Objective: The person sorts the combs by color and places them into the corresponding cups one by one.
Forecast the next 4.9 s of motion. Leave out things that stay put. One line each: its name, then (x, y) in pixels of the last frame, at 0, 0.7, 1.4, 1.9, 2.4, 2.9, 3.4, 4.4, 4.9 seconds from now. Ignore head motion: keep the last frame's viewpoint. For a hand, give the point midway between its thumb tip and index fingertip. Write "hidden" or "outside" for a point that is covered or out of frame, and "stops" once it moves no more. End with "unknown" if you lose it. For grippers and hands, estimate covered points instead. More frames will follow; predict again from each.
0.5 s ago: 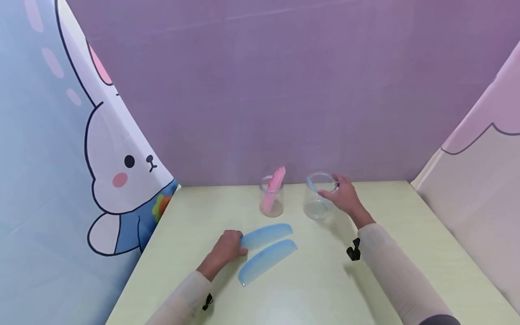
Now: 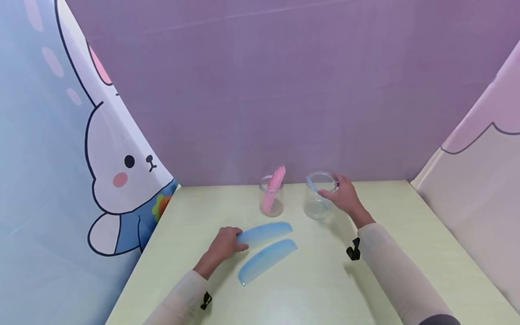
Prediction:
light blue comb: (264, 233) (266, 226) (274, 210) (278, 197) (282, 187) (286, 184) (294, 184) (317, 191) (317, 191)
left hand: (244, 244) (247, 228) (254, 214) (256, 202) (259, 194) (265, 189) (276, 185) (291, 187) (280, 197)

